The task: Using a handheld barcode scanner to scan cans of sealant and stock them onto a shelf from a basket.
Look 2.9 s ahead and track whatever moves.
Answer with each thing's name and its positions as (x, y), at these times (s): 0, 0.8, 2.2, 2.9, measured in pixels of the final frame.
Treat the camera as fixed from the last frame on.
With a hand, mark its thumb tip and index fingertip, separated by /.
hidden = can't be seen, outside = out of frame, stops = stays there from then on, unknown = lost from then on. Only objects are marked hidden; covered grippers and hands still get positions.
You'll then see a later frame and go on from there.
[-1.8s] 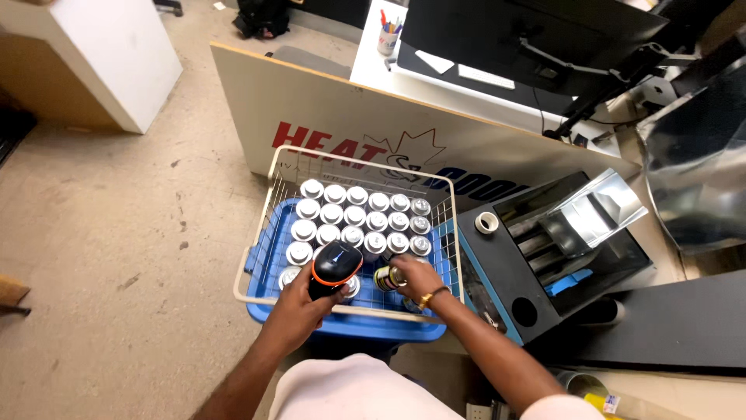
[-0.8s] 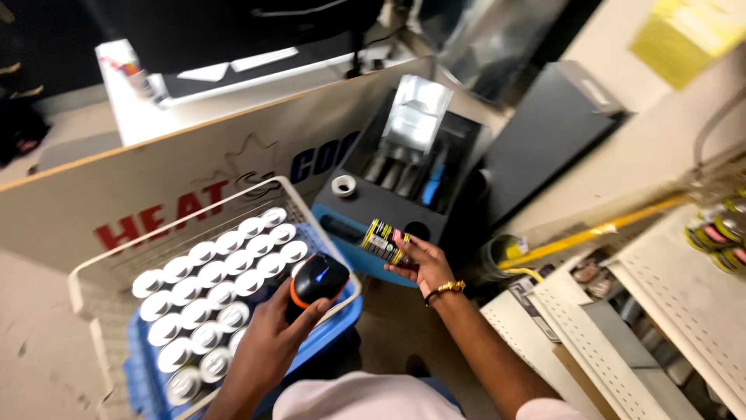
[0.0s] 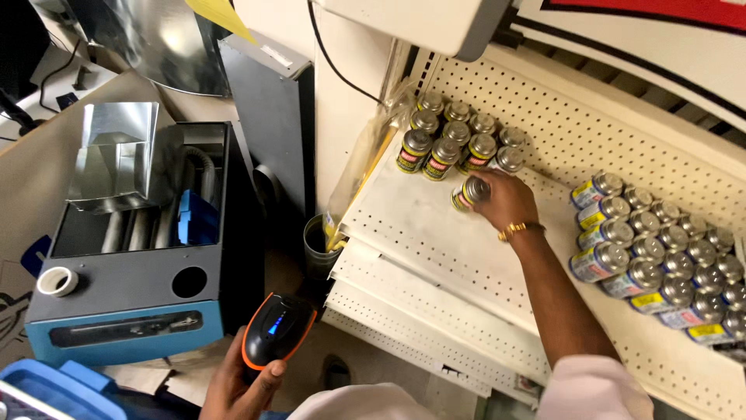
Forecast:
black and orange barcode scanner: (277, 330) (217, 352) outside outside
yellow and black sealant can: (470, 194) (467, 176) stops
blue and white sealant can: outside outside outside (94, 384)
left hand: (281, 362)/(280, 328) (244, 369)/(231, 362) outside outside
right hand: (466, 206)/(469, 174) (346, 250)/(344, 226) (63, 402)/(72, 398) (138, 347)/(137, 346)

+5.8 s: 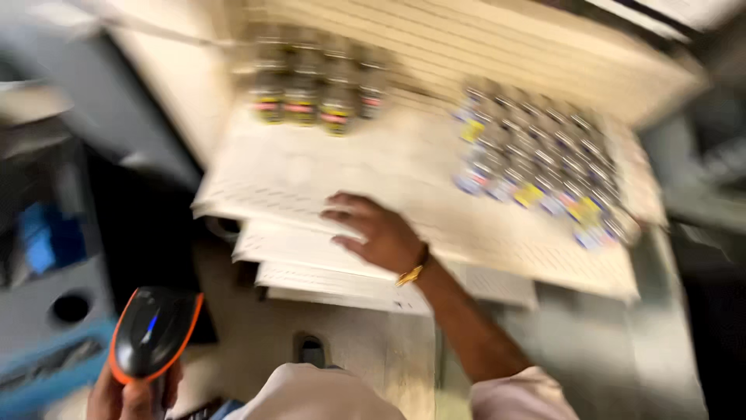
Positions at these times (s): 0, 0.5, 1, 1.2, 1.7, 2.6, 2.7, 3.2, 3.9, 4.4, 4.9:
black and orange barcode scanner: (154, 333) outside outside outside outside outside outside outside (332, 376) (409, 281) (418, 249)
blue and white sealant can: outside outside outside outside outside outside outside outside (567, 307) (592, 237) (582, 225)
left hand: (121, 394)/(147, 351) outside outside outside outside outside outside outside outside/(321, 368) (387, 308)/(401, 294) (399, 271)/(412, 261)
right hand: (334, 239)/(323, 215) outside outside outside outside outside outside (267, 378)/(262, 378) (553, 320)/(559, 279) (595, 259)/(583, 222) (590, 242)/(569, 207)

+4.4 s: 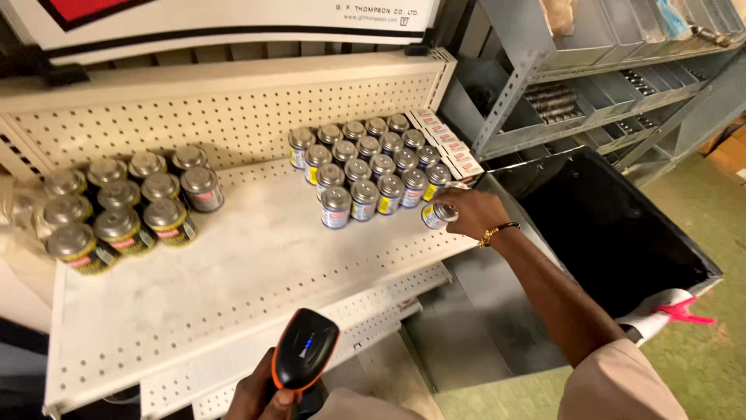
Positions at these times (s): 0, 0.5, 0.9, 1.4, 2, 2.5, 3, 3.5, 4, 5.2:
black and orange barcode scanner: (304, 348) (298, 313) (255, 372) outside hidden hidden hidden outside outside outside
blue and white sealant can: outside outside outside outside outside outside outside outside outside (287, 155)
left hand: (290, 392)/(308, 362) (284, 348)/(302, 325) (260, 417)/(261, 389) outside unknown
right hand: (454, 226)/(431, 202) (445, 214)/(416, 195) (362, 303)/(344, 284) outside outside outside outside outside outside/(297, 377) (302, 144)/(279, 148)

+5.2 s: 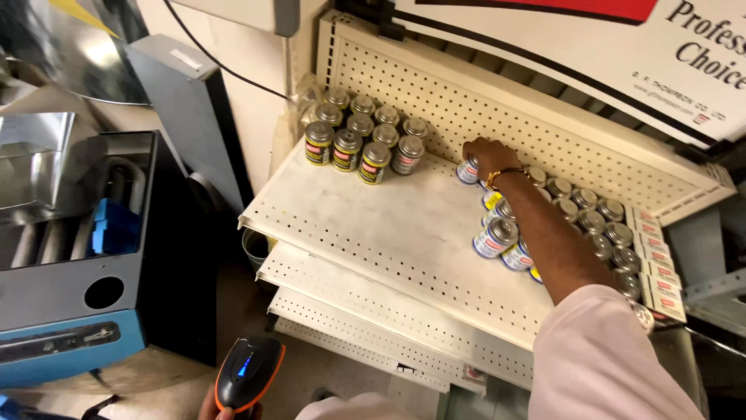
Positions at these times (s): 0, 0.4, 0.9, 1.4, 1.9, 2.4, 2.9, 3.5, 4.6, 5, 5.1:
black and orange barcode scanner: (248, 372) (225, 377) outside outside outside outside outside outside (226, 406) outside outside
blue and white sealant can: outside outside outside outside outside outside outside (372, 355) (480, 185) stops
left hand: (231, 410)/(231, 368) (206, 416)/(211, 365) outside outside outside unknown
right hand: (489, 168)/(467, 160) (472, 161)/(464, 153) (324, 276)/(318, 258) outside outside outside outside (378, 369)/(384, 317) (480, 184)/(479, 165) (328, 287)/(328, 257) (287, 323)/(285, 292)

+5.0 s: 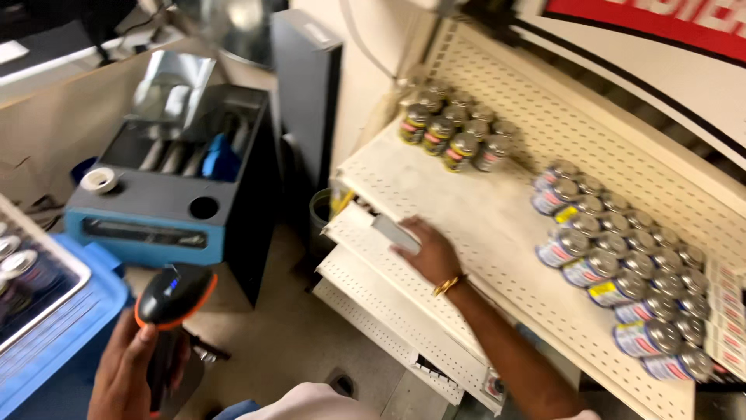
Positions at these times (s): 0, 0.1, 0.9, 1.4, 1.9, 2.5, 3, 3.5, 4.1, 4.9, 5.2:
black and orange barcode scanner: (175, 295) (134, 301) outside outside outside (121, 362) (297, 337) (385, 283) (448, 217) (441, 226) (439, 220)
blue and white sealant can: outside outside outside outside outside (239, 288) (388, 304) (471, 273) (512, 226) (516, 217) (524, 208)
left hand: (151, 325)/(170, 311) (112, 334)/(135, 327) outside outside outside outside/(133, 362) (275, 380)/(304, 324) (363, 309)/(389, 277) (431, 229)/(443, 222) (428, 240)/(419, 230) (423, 231)/(424, 221)
right hand: (392, 249)/(397, 224) (352, 267)/(356, 241) outside outside (43, 287)/(17, 288) (255, 287)/(277, 267) (400, 323)/(392, 318) (491, 275)/(473, 281) (516, 239)/(495, 236) (521, 228)/(501, 230) (523, 217)/(533, 223)

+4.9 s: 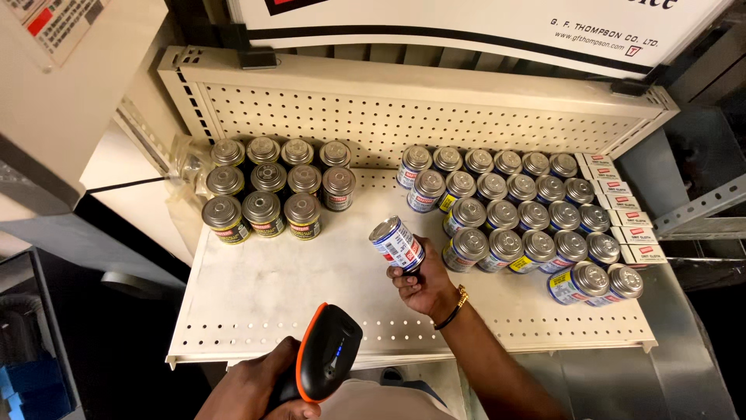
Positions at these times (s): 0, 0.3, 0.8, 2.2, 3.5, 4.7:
black and orange barcode scanner: (328, 351) (320, 344) (327, 334) outside outside outside
blue and white sealant can: (397, 244) (399, 253) (426, 215) hidden hidden hidden
left hand: (319, 410)/(308, 365) (307, 401)/(306, 347) (320, 388)/(314, 344) outside outside outside
right hand: (410, 237)/(393, 254) (403, 249)/(417, 243) (414, 228)/(435, 206) outside outside outside

